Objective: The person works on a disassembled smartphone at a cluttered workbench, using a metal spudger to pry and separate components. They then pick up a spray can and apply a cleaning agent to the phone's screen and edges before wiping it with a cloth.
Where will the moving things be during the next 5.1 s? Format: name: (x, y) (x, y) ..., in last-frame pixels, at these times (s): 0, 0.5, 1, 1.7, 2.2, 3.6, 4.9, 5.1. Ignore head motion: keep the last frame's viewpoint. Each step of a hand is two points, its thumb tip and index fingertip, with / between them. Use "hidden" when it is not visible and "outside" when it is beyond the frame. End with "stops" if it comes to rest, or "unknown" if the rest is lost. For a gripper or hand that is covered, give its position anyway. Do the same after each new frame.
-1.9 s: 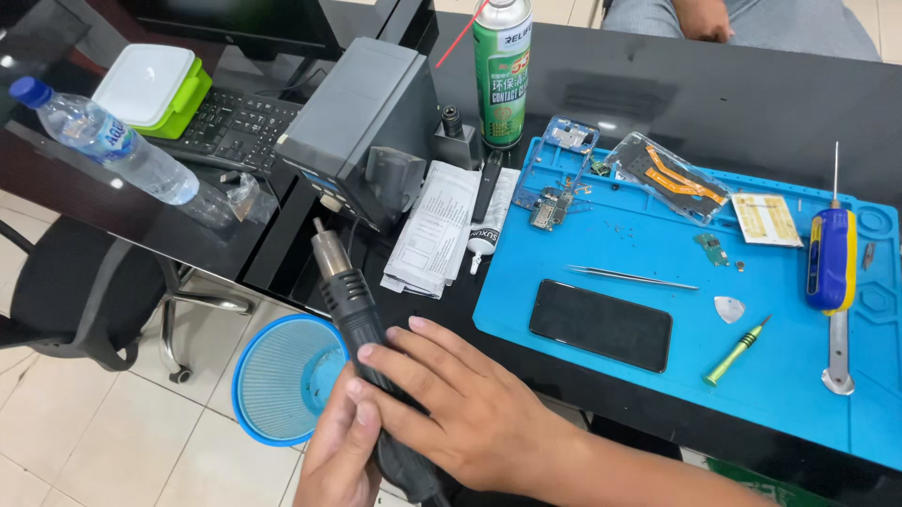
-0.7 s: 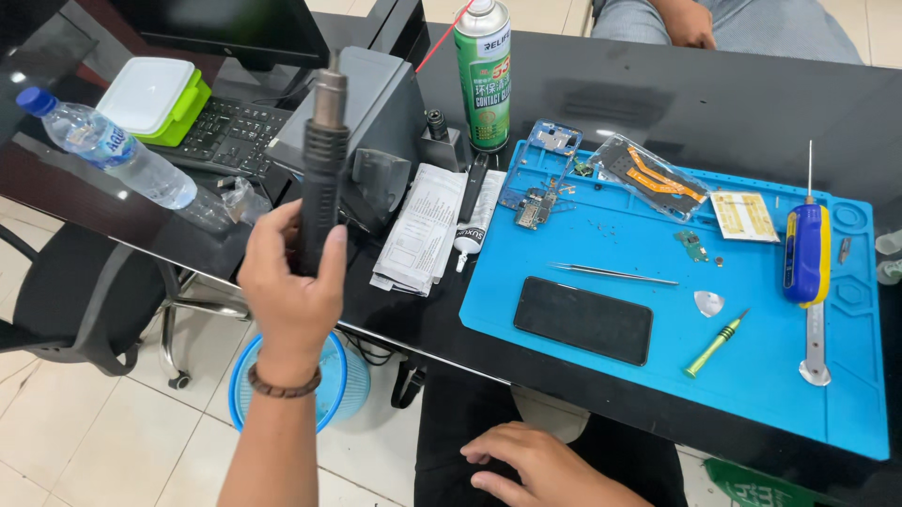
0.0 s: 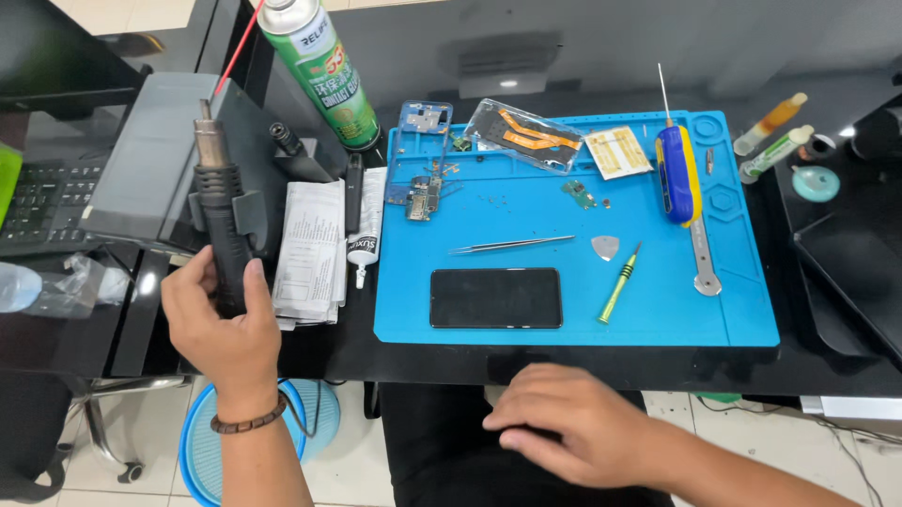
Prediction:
black smartphone: (495, 299) (495, 299) (497, 297) (519, 274) (548, 237) (550, 248) stops
triangular metal pry pick: (605, 246) (605, 246) (602, 246) (560, 234) (604, 178) (603, 205) (619, 214) (593, 208)
left hand: (249, 270)/(212, 261) (449, 350)/(431, 295) (467, 334)/(458, 263) (531, 305)/(516, 211) (571, 252)/(591, 174) (540, 209)/(577, 184) (547, 208)/(587, 191) (542, 212)/(586, 191)
right hand: (503, 445)/(485, 435) (620, 262)/(605, 225) (615, 256)/(597, 247) (568, 243)/(567, 237) (622, 180)/(614, 172) (615, 199)/(614, 194) (629, 207)/(625, 202) (615, 208)/(607, 202)

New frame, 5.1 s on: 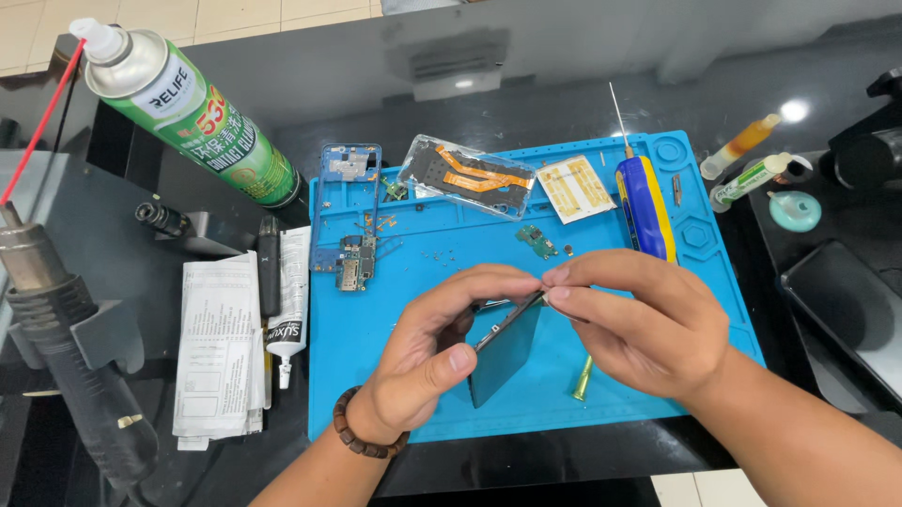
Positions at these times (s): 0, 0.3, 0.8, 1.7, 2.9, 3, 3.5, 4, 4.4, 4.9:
black smartphone: (505, 348) (503, 352) (501, 354) (500, 363) (487, 351) stops
left hand: (469, 358)/(532, 294) (470, 360)/(534, 298) (473, 366)/(536, 306) (465, 370)/(536, 317) (453, 350)/(521, 305) stops
right hand: (572, 307)/(561, 304) (567, 313)/(553, 308) (578, 326)/(550, 307) (570, 320)/(542, 315) (558, 316)/(542, 307) (558, 316)/(542, 306) (554, 313)/(543, 310) (557, 314)/(543, 311) (561, 317)/(542, 305) (558, 316)/(536, 304)

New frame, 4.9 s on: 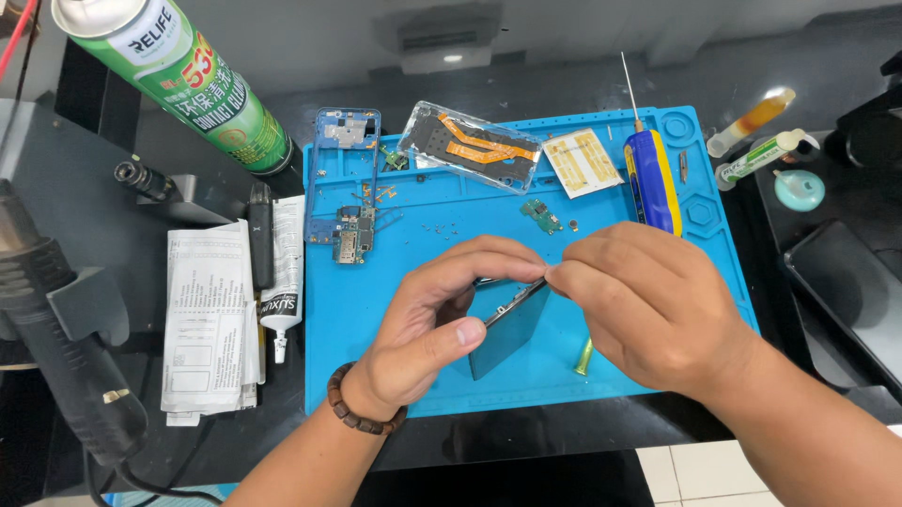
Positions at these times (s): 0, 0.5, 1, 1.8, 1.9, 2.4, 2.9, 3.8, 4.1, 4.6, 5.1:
black smartphone: (509, 328) (507, 328) (506, 334) (508, 338) (505, 342) (501, 335) (502, 344) (409, 332) (415, 332) (418, 331) (420, 319)
triangular metal pry pick: hidden hidden hidden hidden hidden (552, 260) (559, 263) (323, 264) (328, 275) (334, 284) (332, 282)
left hand: (482, 333)/(539, 284) (482, 333)/(541, 288) (484, 340)/(536, 291) (485, 348)/(550, 309) (488, 346)/(553, 309) (440, 355)/(522, 291) (441, 384)/(489, 361) (313, 371)/(338, 359) (319, 378)/(337, 364) (345, 370)/(334, 372) (464, 426)/(451, 417)
right hand: (581, 289)/(557, 277) (575, 286)/(560, 283) (571, 303)/(561, 298) (596, 314)/(589, 332) (590, 315)/(597, 339) (566, 298)/(563, 304) (551, 308)/(530, 313) (525, 445)/(524, 410) (519, 433)/(519, 419) (517, 422)/(515, 414) (526, 427)/(523, 416)

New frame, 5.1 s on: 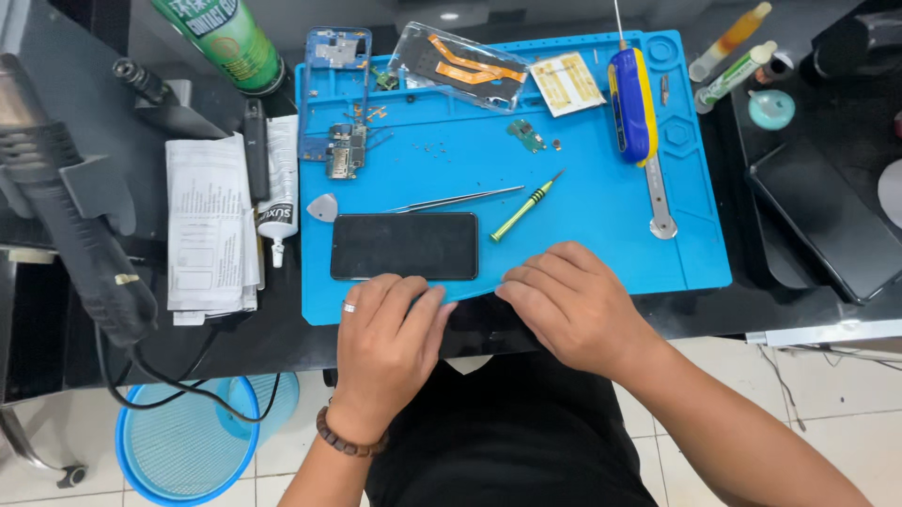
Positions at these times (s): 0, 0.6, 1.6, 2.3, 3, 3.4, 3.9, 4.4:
left hand: (451, 309)/(439, 301) (448, 292)/(443, 291) (323, 301)/(328, 302) (335, 349)/(311, 321) (420, 342)/(421, 330) (638, 279)/(629, 255) (673, 225)/(749, 187) (665, 222)/(676, 224)
right hand: (506, 303)/(503, 296) (658, 233)/(685, 213) (545, 339)/(551, 272) (398, 263)/(402, 263) (702, 274)/(735, 251) (722, 274)/(760, 238) (697, 256)/(693, 237) (683, 264)/(658, 244)

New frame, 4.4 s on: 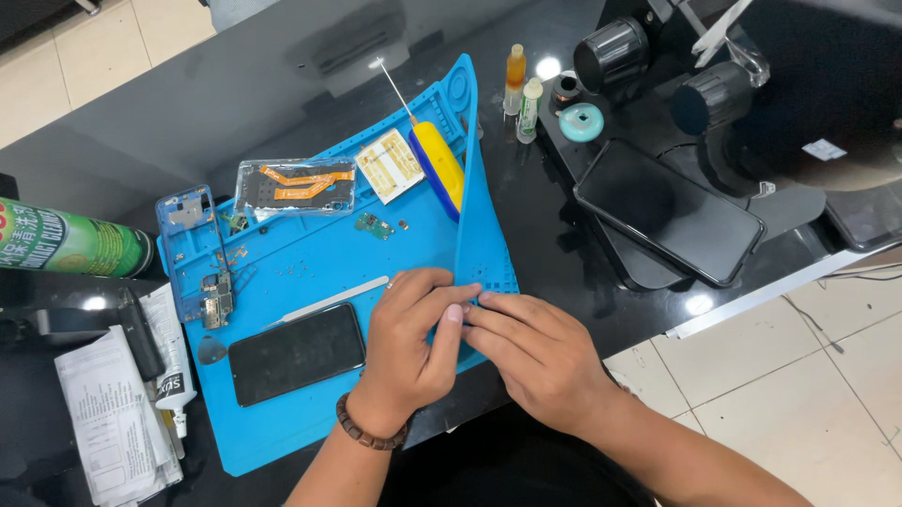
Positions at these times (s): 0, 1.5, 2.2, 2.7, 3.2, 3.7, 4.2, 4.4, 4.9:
blue silicone repair mat: (352, 268) (340, 278) (325, 282) (350, 274) (342, 281) stops
dark translucent plastic film: hidden (471, 164) (495, 232) (579, 379) (590, 319) (290, 313) (308, 318) (318, 325) (343, 298)
left hand: (456, 312)/(482, 300) (444, 307)/(447, 306) (454, 308)/(453, 300) (539, 320)/(516, 303) (488, 368)/(488, 339) (235, 434)/(204, 375) (252, 412)/(174, 407) (255, 409)/(168, 396) (244, 408)/(150, 397)
right hand: (485, 348)/(461, 332) (488, 238)/(466, 200) (502, 331)/(499, 289) (632, 431)/(611, 434) (631, 274)/(626, 250) (273, 289)/(272, 291) (310, 315)/(274, 307) (323, 342)/(287, 310) (357, 306)/(322, 290)

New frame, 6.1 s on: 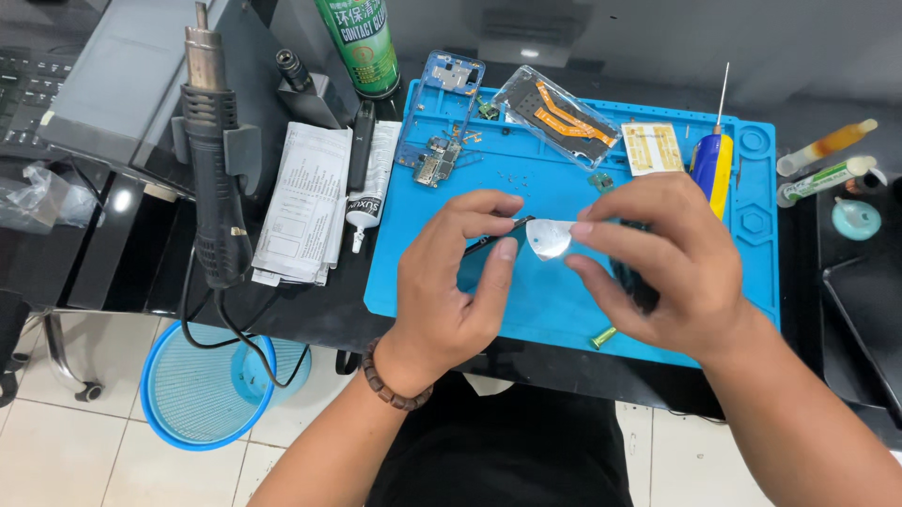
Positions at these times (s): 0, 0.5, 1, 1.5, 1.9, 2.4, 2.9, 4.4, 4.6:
black smartphone: (493, 239) (492, 242) (486, 245) (509, 259) (516, 262) (518, 261) (521, 258) (532, 260) (533, 259)
triangular metal pry pick: (548, 238) (537, 233) (522, 231) (541, 254) (552, 258) (553, 257) (557, 256) (619, 215) (619, 215)
dark translucent plastic film: (634, 275) (591, 267) (599, 257) (616, 282) (622, 284) (624, 283) (622, 282) (616, 301) (599, 292)
left hand: (508, 249)/(513, 236) (500, 241)/(514, 238) (491, 247)/(508, 242) (495, 283)/(512, 278) (513, 293)/(520, 288) (517, 294)/(526, 286) (527, 286)/(527, 287) (529, 278)/(535, 278) (526, 278)/(534, 279)
right hand: (577, 260)/(580, 240) (563, 259)/(535, 252) (557, 235)/(534, 237) (550, 263)/(549, 253) (557, 269)/(558, 259) (555, 270)/(556, 256) (555, 267)/(555, 255) (573, 290)/(578, 281) (563, 283)/(565, 273)

